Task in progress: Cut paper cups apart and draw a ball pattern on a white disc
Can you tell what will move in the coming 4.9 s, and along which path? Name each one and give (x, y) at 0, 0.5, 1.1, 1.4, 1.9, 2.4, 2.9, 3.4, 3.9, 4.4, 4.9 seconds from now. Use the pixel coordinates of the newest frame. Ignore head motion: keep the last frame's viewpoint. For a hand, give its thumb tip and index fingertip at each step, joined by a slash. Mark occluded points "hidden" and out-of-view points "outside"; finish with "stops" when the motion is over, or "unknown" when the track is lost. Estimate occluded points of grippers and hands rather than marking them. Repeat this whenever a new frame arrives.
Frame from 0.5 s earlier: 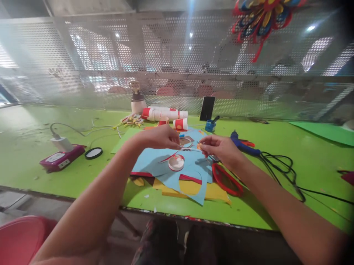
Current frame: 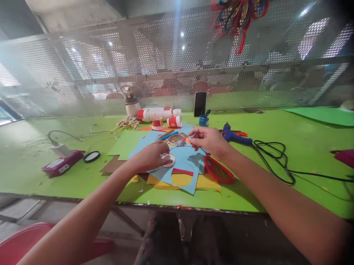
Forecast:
white paper cup bottom disc: (169, 160) (169, 165) (170, 162) (171, 163) (178, 161) (175, 164) stops
small orange patterned cup cutout: (188, 141) (188, 146) (186, 153) (183, 153) (181, 150) (177, 149) (174, 154) (125, 177) (122, 181) (118, 180) (118, 180)
left hand: (170, 160)/(169, 155) (172, 169)/(174, 157) (169, 155)/(174, 154) (170, 170)/(173, 159) (173, 164)/(181, 158) (172, 157)/(179, 148) (175, 154)/(173, 160) (127, 176)/(123, 181) (127, 179)/(117, 186) (120, 181)/(117, 182) (124, 176)/(122, 178)
right hand: (187, 141)/(189, 137) (186, 149)/(188, 146) (186, 155)/(184, 151) (186, 156)/(182, 151) (186, 153)/(180, 147) (181, 152)/(177, 145) (175, 156)/(174, 149) (179, 150)/(180, 150) stops

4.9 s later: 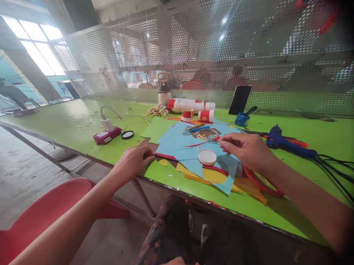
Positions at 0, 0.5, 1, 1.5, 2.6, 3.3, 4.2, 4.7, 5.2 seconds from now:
left hand: (155, 157)/(152, 158) (150, 156)/(147, 151) (152, 155)/(153, 154) (149, 149)/(150, 149) (207, 162)/(208, 150) (210, 165)/(208, 155) (209, 162)/(209, 157) (209, 164)/(206, 157) (210, 164)/(206, 157)
right hand: (220, 143)/(218, 144) (219, 143)/(218, 144) (219, 145)/(217, 147) (218, 145)/(216, 147) (224, 147)/(217, 145) (243, 130)/(239, 134) (230, 140)/(226, 139) (221, 136)/(223, 134) (230, 131)/(232, 128)

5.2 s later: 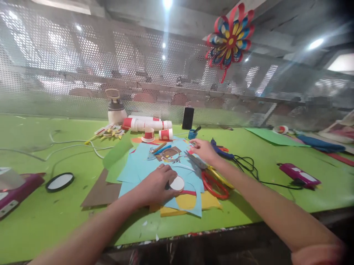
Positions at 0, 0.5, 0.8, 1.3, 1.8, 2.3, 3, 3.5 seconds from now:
left hand: (182, 192)/(177, 183) (181, 191)/(177, 181) (181, 193)/(178, 173) (183, 192)/(178, 180) (181, 191)/(180, 177) (182, 192)/(180, 174) (160, 147)/(165, 149) (145, 135)/(154, 141)
right hand: (188, 150)/(189, 146) (217, 158)/(215, 158) (194, 157)/(191, 158) (202, 152)/(200, 153) (205, 151)/(202, 152) (199, 156)/(197, 158) (190, 168)/(187, 163) (178, 194)/(172, 176)

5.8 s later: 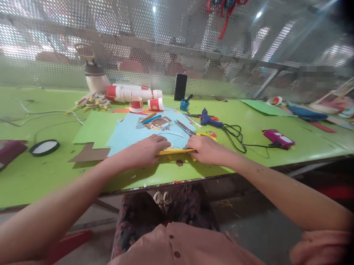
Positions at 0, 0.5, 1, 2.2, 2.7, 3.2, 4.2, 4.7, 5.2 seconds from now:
stack of blue, red and yellow paper sheets: (173, 146) (173, 146) (172, 145) (171, 144) (162, 158) stops
left hand: (163, 155)/(172, 149) (162, 154)/(171, 149) (165, 156)/(172, 150) (172, 160)/(170, 148) (169, 152)/(169, 147) (166, 154)/(169, 130) (167, 155)/(169, 131) (169, 156)/(170, 133) (170, 153)/(171, 133)
right hand: (190, 150)/(188, 152) (183, 167)/(183, 169) (182, 165)/(181, 167) (183, 162)/(181, 165) (181, 144)/(182, 149) (169, 148)/(171, 151) (164, 149)/(162, 151) (166, 155)/(162, 152) (169, 148)/(164, 146)

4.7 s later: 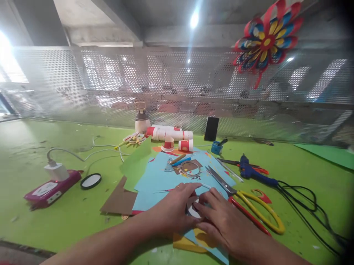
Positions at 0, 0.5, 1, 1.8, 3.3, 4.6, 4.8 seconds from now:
left hand: (202, 225)/(203, 187) (204, 220)/(204, 188) (201, 218)/(202, 186) (201, 215)/(203, 185) (192, 214)/(203, 210) (197, 218)/(197, 204) (201, 217)/(197, 193)
right hand: (199, 223)/(193, 215) (203, 215)/(196, 207) (211, 216)/(202, 207) (207, 231)/(199, 211) (206, 232)/(199, 211) (203, 218)/(199, 192) (203, 218)/(199, 189)

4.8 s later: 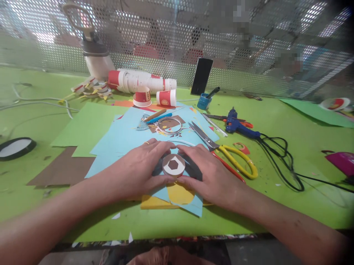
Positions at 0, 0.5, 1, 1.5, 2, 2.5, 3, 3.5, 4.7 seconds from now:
white pen: (216, 126) (216, 126) (216, 126) (216, 126) (216, 126) (216, 126) (216, 126) (216, 126) (249, 122)
left hand: (174, 177)/(173, 153) (174, 173)/(172, 146) (170, 169)/(174, 137) (170, 170)/(172, 136) (170, 170)/(173, 135) (171, 169)/(173, 135) (171, 169)/(174, 136) (170, 168)/(174, 144) (170, 169)/(174, 144)
right hand: (177, 178)/(176, 148) (182, 174)/(179, 149) (185, 172)/(180, 158) (182, 178)/(170, 164) (190, 158)/(181, 151) (180, 167)/(166, 161) (178, 168)/(166, 162) (218, 138)/(214, 135) (242, 118)/(230, 115)

